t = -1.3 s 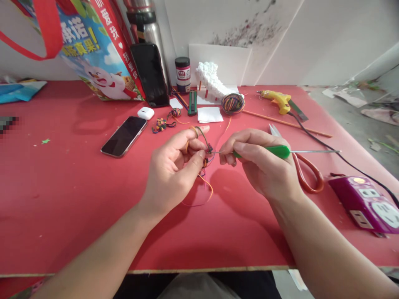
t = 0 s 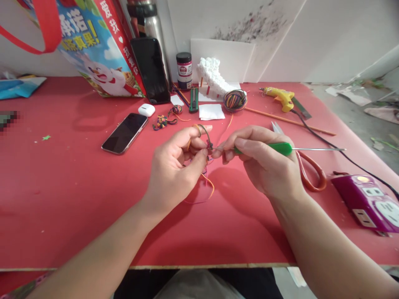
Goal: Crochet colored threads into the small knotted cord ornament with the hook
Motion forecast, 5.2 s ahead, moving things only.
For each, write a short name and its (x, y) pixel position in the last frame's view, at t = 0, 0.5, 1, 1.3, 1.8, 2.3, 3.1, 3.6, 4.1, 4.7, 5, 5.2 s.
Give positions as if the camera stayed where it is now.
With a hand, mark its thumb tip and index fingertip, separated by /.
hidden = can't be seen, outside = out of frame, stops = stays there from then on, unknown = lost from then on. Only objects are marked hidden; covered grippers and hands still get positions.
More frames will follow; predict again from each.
green-handled crochet hook: (269, 149) (253, 170) (253, 157) (247, 168) (260, 161) (241, 172) (235, 188) (240, 205) (231, 203) (234, 186) (235, 181) (248, 174)
small multicolored crocheted cord ornament: (208, 157) (205, 161) (202, 161) (203, 162) (202, 161) (202, 160) (207, 169) (206, 175) (201, 174) (198, 168) stops
left hand: (210, 152)/(213, 134) (207, 152)/(206, 147) (205, 151)/(207, 137) (200, 152)/(210, 140) (207, 150)/(212, 137) (209, 149)/(209, 121) (216, 160)/(222, 134) (215, 164)/(227, 132) (209, 160)/(220, 134) (209, 151)/(213, 130) (209, 151)/(212, 129) (210, 147)/(212, 129)
right hand: (232, 143)/(226, 150) (223, 154)/(212, 166) (221, 148)/(216, 159) (217, 154)/(208, 162) (224, 147)/(216, 155) (211, 168)/(207, 151) (210, 164)/(213, 162) (219, 159)/(220, 155) (216, 158)/(222, 152) (209, 167)/(211, 161) (203, 177)/(210, 168) (218, 160)/(212, 167)

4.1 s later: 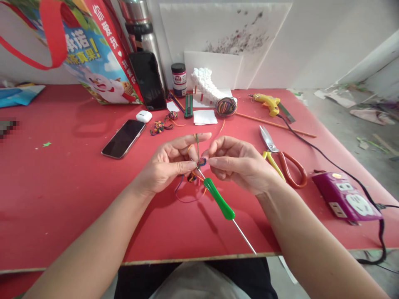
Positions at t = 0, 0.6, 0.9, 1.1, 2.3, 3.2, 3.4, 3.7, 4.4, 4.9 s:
green-handled crochet hook: (219, 199) (221, 184) (222, 180) (232, 173) (223, 173) (217, 173) (217, 172) (218, 173) (220, 175) (223, 173)
small multicolored crocheted cord ornament: (194, 174) (191, 170) (190, 169) (192, 168) (193, 161) (195, 159) (194, 159) (190, 163) (189, 153) (187, 153)
left hand: (201, 162)/(210, 139) (200, 155)/(204, 136) (200, 154)/(203, 136) (201, 152)/(203, 135) (204, 144)/(197, 133) (200, 144)/(194, 130) (200, 145)/(194, 124) (198, 147)/(198, 122) (195, 147)/(194, 122) (195, 154)/(192, 120)
right hand: (205, 161)/(212, 155) (200, 168)/(202, 163) (195, 177)/(201, 169) (208, 162)/(203, 168) (204, 163)/(199, 160) (202, 160)/(196, 156) (201, 161)/(197, 156) (201, 162)/(197, 160) (202, 164)/(195, 160) (204, 166)/(193, 160)

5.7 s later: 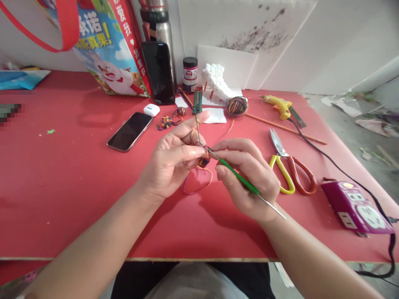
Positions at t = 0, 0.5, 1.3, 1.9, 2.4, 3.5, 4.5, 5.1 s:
green-handled crochet hook: (240, 179) (239, 180) (239, 181) (240, 182) (244, 179) (236, 182) (230, 180) (233, 181)
left hand: (208, 151)/(213, 113) (204, 152)/(207, 112) (208, 153)/(209, 113) (208, 151)/(209, 114) (210, 150)/(209, 111) (208, 152)/(204, 111) (210, 149)/(203, 108) (212, 150)/(210, 111)

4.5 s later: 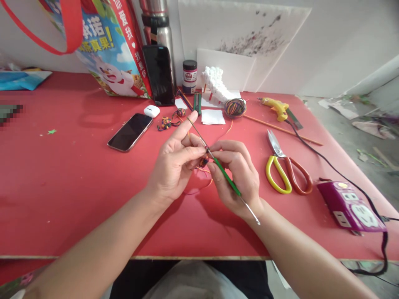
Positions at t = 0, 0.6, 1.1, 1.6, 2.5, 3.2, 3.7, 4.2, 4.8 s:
green-handled crochet hook: (228, 179) (230, 179) (222, 176) (222, 179) (226, 181) (224, 179) (231, 178) (232, 175) (236, 182)
left hand: (209, 149)/(202, 109) (210, 149)/(209, 112) (214, 149)/(207, 109) (215, 151)/(208, 108) (205, 151)/(198, 108) (207, 153)/(210, 116) (207, 153)/(211, 117) stops
right hand: (209, 164)/(208, 161) (209, 169)/(206, 164) (210, 161)/(209, 160) (209, 163)/(207, 159) (212, 168)/(203, 160) (208, 165)/(204, 162) (212, 165)/(211, 154) (212, 165)/(204, 160) (215, 168)/(212, 164)

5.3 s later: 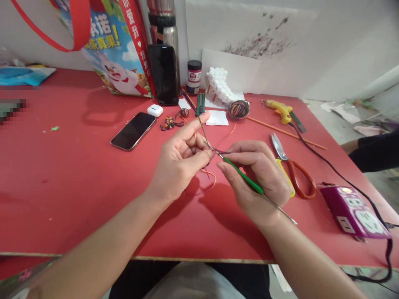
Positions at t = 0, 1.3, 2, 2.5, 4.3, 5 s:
green-handled crochet hook: (244, 177) (242, 179) (243, 175) (255, 168) (303, 149) (287, 157)
small multicolored crocheted cord ornament: (206, 158) (205, 156) (205, 167) (208, 169) (270, 167) (263, 180)
left hand: (216, 150)/(217, 117) (213, 149)/(215, 116) (216, 153)/(206, 110) (217, 154)/(219, 129) (231, 171)/(219, 186) (237, 178)/(217, 199)
right hand: (216, 164)/(221, 165) (220, 163)/(220, 164) (219, 164)/(218, 162) (226, 160)/(227, 159) (311, 141)/(290, 155) (294, 154)/(280, 168)

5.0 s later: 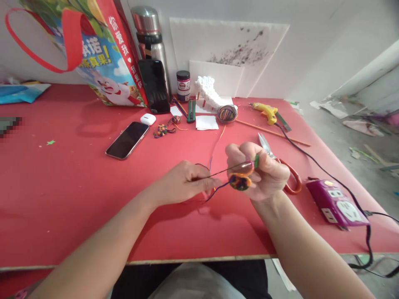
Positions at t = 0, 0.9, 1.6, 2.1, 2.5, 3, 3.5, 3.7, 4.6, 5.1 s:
green-handled crochet hook: (257, 159) (246, 163) (239, 158) (231, 173) (228, 175) (228, 173) (228, 175) (226, 177) (227, 179) (228, 182)
small multicolored crocheted cord ornament: (240, 180) (225, 186) (208, 169) (206, 172) (202, 169) (204, 170) (196, 170) (195, 171) (194, 171) (192, 173)
left hand: (222, 180)/(206, 201) (204, 154)/(202, 167) (220, 160)/(210, 136) (213, 155)/(207, 139) (206, 149)/(202, 139) (208, 151)/(202, 142) (201, 155)/(200, 136) (199, 157)/(200, 135) (203, 158)/(204, 141) (201, 160)/(205, 143)
right hand: (262, 156)/(254, 169) (242, 164)/(236, 170) (223, 153)/(223, 154) (211, 163)/(209, 161) (210, 164)/(208, 163) (212, 162)/(211, 161) (208, 166)/(207, 164) (206, 168)/(205, 166) (206, 170)/(198, 164) (208, 170)/(199, 171)

